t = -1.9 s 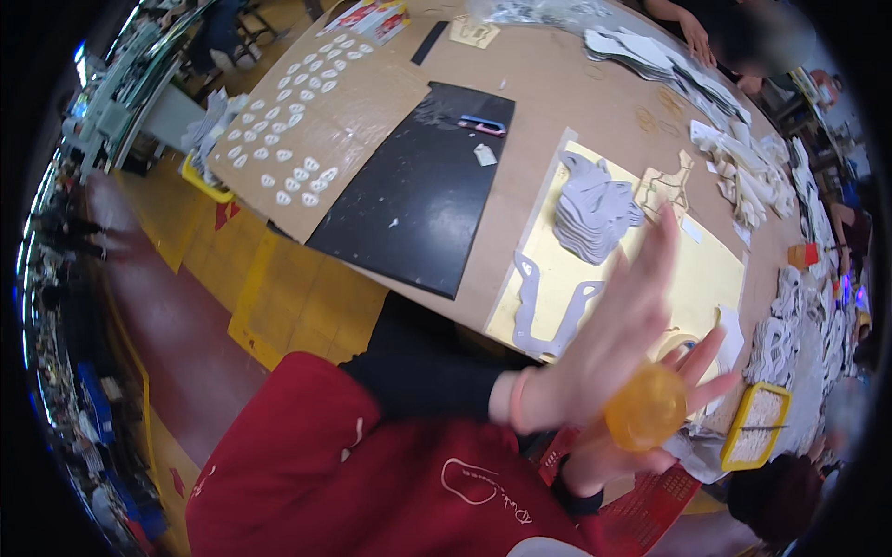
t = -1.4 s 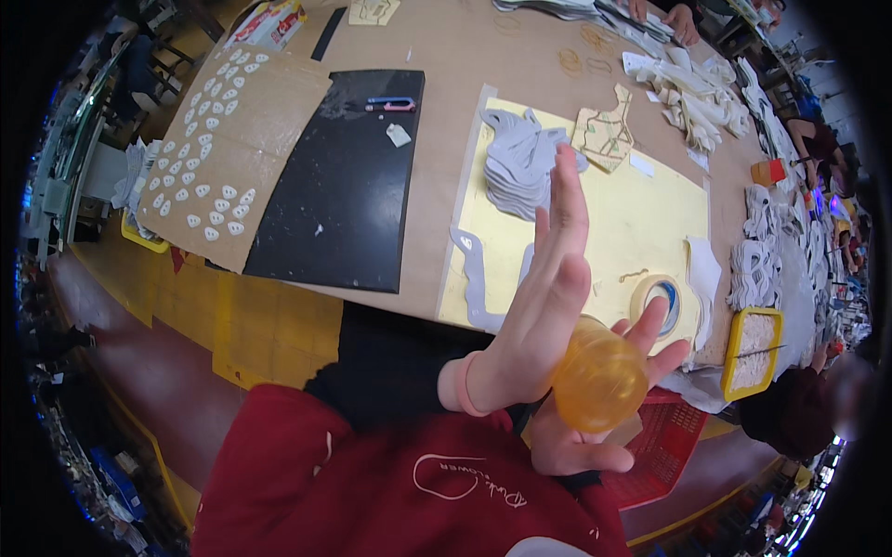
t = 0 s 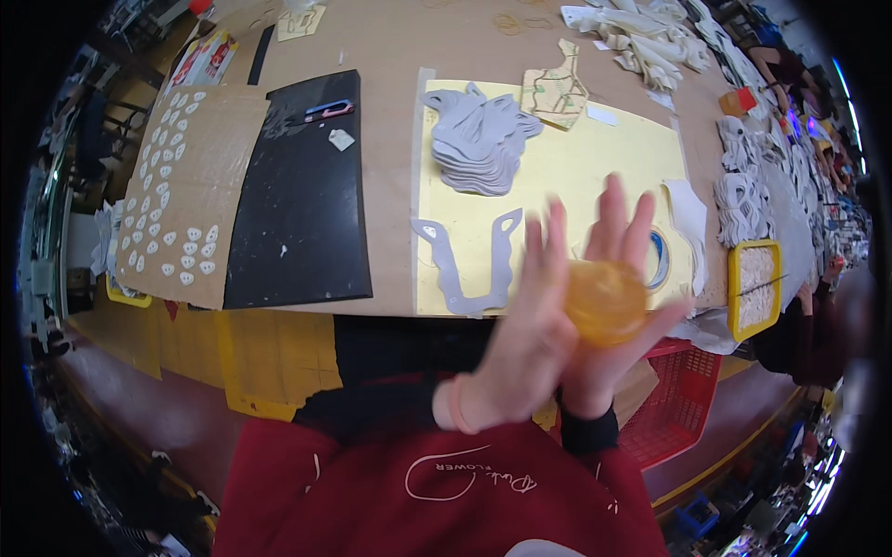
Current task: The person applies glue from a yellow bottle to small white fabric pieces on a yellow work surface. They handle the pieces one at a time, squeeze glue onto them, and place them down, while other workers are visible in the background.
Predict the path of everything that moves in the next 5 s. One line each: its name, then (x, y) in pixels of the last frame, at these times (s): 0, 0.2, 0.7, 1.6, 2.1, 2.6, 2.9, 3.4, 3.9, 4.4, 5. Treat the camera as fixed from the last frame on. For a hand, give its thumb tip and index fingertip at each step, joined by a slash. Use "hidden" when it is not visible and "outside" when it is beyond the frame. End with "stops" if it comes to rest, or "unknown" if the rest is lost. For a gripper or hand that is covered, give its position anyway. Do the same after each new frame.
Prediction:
yellow glue squeeze bottle: (604, 302) (544, 292) (578, 291) (683, 287) (688, 319) (569, 232) (595, 264) (619, 297) (620, 272) (661, 361) (655, 336)
small black nozzle cover: hidden hidden hidden (616, 308) (622, 345) (558, 307) hidden hidden hidden hidden hidden
left hand: (575, 333)/(560, 232) (599, 346)/(566, 225) (625, 376)/(631, 262) (492, 263)/(512, 259) (535, 296)/(547, 279) (576, 291)/(574, 262) (581, 318)/(581, 267) (596, 335)/(591, 281) (585, 318)/(585, 269) (489, 242)/(499, 232) (468, 236)/(480, 231)
right hand: (699, 325)/(629, 202) (621, 381)/(588, 241) (624, 287)/(657, 237) (730, 283)/(729, 246) (742, 322)/(722, 273) (583, 305)/(602, 264) (549, 314)/(561, 293) (549, 321)/(552, 302) (584, 330)/(573, 317) (626, 366)/(617, 361) (624, 346)/(612, 346)

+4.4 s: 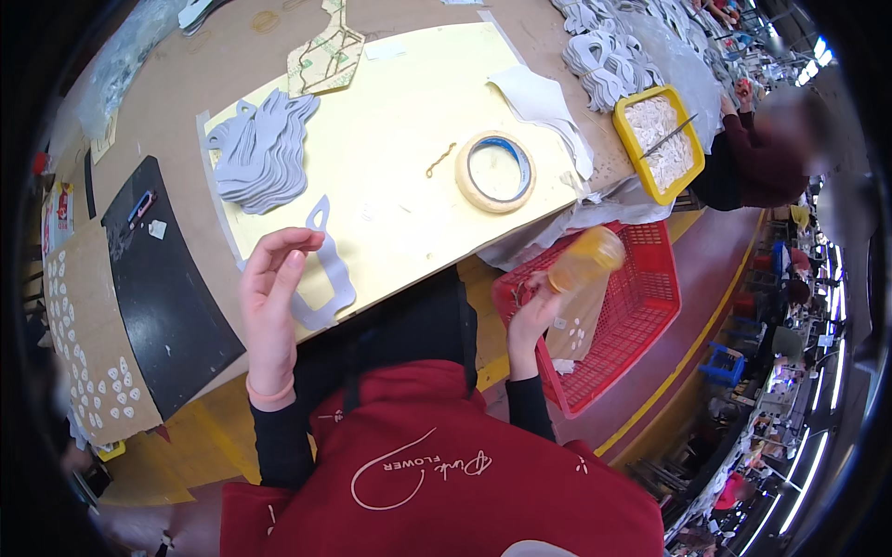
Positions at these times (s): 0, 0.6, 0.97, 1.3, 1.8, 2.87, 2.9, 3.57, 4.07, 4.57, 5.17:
yellow glue squeeze bottle: (585, 260) (566, 237) (520, 226) (497, 228) (491, 225) (583, 242) (597, 253) (606, 251) (572, 237) (602, 258) (588, 238)
left hand: (296, 252)/(306, 234) (278, 257)/(290, 243) (334, 271)/(346, 258) (327, 279)/(338, 264) (327, 280)/(341, 267) (315, 270)/(326, 258) (316, 271)/(326, 258) unknown
right hand: (548, 282)/(537, 281) (535, 264)/(523, 269) (486, 286)/(468, 300) (449, 288)/(438, 304) (440, 290)/(432, 302) (546, 265)/(530, 269) (556, 270)/(538, 271) (562, 265)/(545, 269) (544, 259)/(527, 265) (548, 250)/(532, 256) (534, 253)/(514, 261)

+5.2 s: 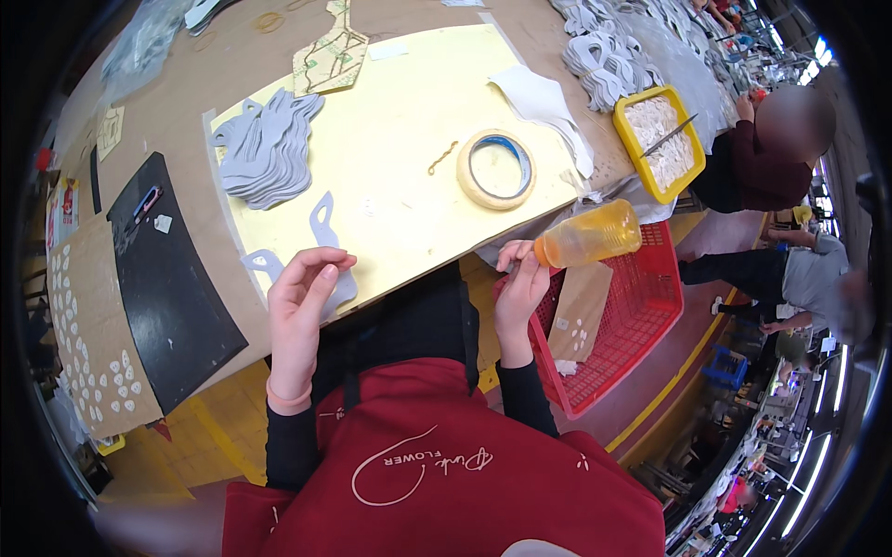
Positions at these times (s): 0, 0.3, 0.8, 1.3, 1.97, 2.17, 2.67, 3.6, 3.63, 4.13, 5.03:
yellow glue squeeze bottle: (590, 235) (579, 220) (429, 256) (511, 227) (532, 221) (524, 225) (498, 237) (578, 252) (579, 252) (590, 236) (588, 251)
small black nozzle cover: hidden hidden hidden (435, 258) (469, 261) (446, 260) (412, 275) hidden hidden hidden hidden
right hand: (535, 250)/(516, 258) (506, 246)/(492, 251) (418, 325)/(435, 228) (512, 212)/(521, 188) (566, 214)/(527, 181) (552, 220)/(525, 182) (560, 266)/(541, 170) (658, 242)/(620, 156) (657, 241)/(620, 155) (667, 233)/(641, 173) (630, 232)/(631, 191)

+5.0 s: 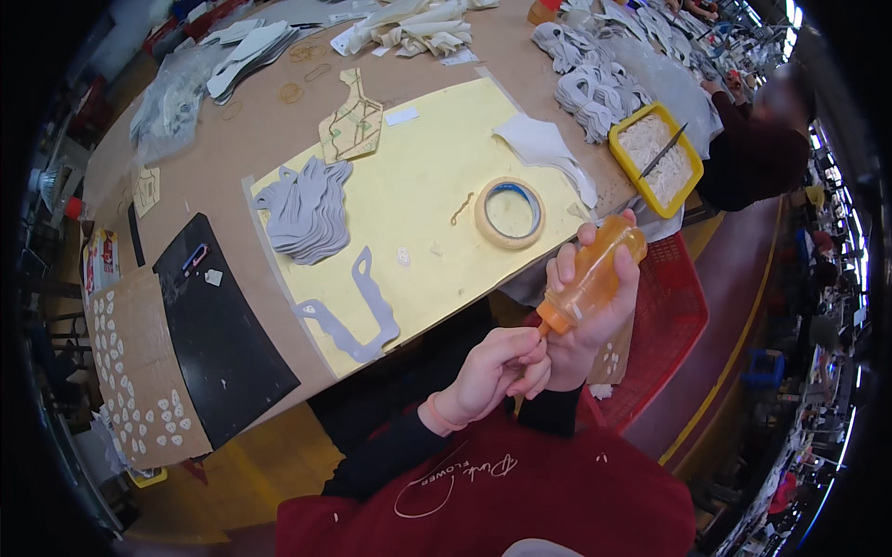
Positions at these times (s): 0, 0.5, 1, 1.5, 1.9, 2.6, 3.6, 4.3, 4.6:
yellow glue squeeze bottle: (594, 273) (632, 264) (609, 268) (600, 272) (596, 267) (587, 264) (610, 272) (642, 274) (611, 274)
small black nozzle cover: hidden (595, 287) (579, 298) (560, 311) (543, 323) (543, 317) (568, 325) (575, 306) (566, 306)
left hand: (531, 325)/(517, 368) (506, 329)/(516, 348) (556, 321)/(542, 319) (551, 324)/(539, 357) (531, 317)/(552, 341) (536, 327)/(528, 319) (542, 364)/(533, 367) (547, 338)/(559, 298) (555, 324)/(546, 310)
right hand: (626, 250)/(625, 214) (666, 245)/(644, 231) (639, 247)/(635, 223) (635, 245)/(624, 218) (631, 240)/(616, 219) (620, 235)/(596, 222) (650, 246)/(626, 230) (673, 260)/(661, 240) (641, 257)/(645, 232)

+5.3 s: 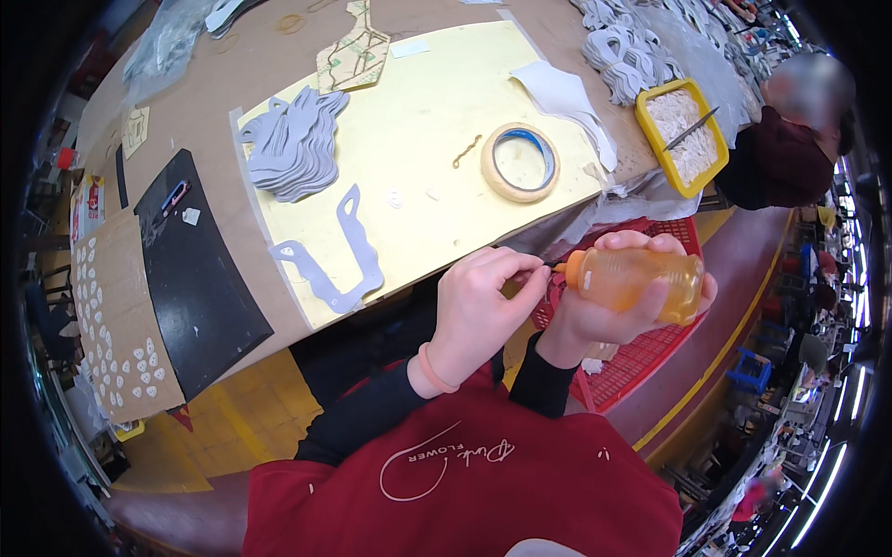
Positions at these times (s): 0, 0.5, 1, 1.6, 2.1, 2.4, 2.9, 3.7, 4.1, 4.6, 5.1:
yellow glue squeeze bottle: (634, 281) (636, 263) (624, 249) (628, 248) (636, 249) (606, 239) (623, 254) (582, 234) (570, 236) (525, 236) (648, 252)
small black nozzle cover: (546, 270) (547, 270) (572, 302) (566, 294) (562, 288) (558, 294) (551, 304) (552, 313) (555, 325) (540, 326) hidden
left hand: (539, 277)/(535, 268) (535, 286)/(526, 283) (553, 324)/(544, 320) (550, 278)/(544, 269) (542, 278)/(535, 287) (552, 301)/(535, 305) (548, 282)/(543, 309) (543, 302)/(538, 323) (552, 317)/(535, 340) (523, 312)/(506, 320) (492, 269)/(505, 254)
right hand: (667, 280)/(711, 273) (684, 255)/(662, 231) (665, 226)/(639, 211) (675, 241)/(652, 212) (686, 243)/(666, 206) (659, 228)/(636, 183) (676, 247)/(654, 214) (621, 201)/(584, 195) (601, 193)/(566, 191) (550, 190)/(515, 198) (692, 230)/(661, 196)

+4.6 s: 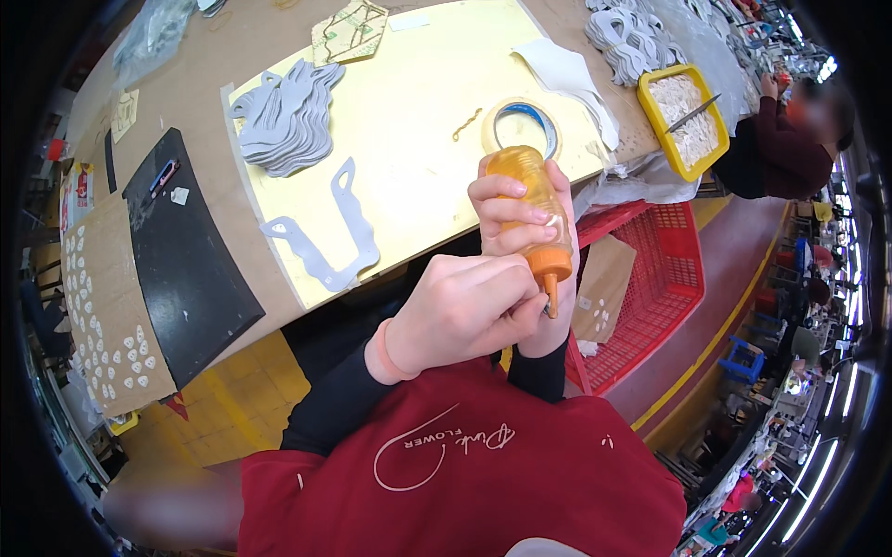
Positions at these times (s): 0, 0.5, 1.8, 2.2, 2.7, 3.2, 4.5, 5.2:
yellow glue squeeze bottle: (531, 212) (655, 233) (694, 268) (652, 232) (543, 185) (580, 213) (574, 346) (559, 285)
left hand: (528, 291)/(510, 298) (495, 246)/(509, 229) (597, 255)/(618, 221) (617, 270)/(622, 178) (587, 233)/(547, 103) (567, 237)/(575, 114) (549, 392)/(569, 357) (550, 326)/(565, 256)
right hand: (557, 165)/(522, 171) (699, 214)/(670, 178) (731, 274)/(710, 245) (693, 260)/(667, 204) (574, 230)/(588, 181) (555, 201)/(597, 192) (582, 385)/(625, 341) (558, 302)/(614, 291)

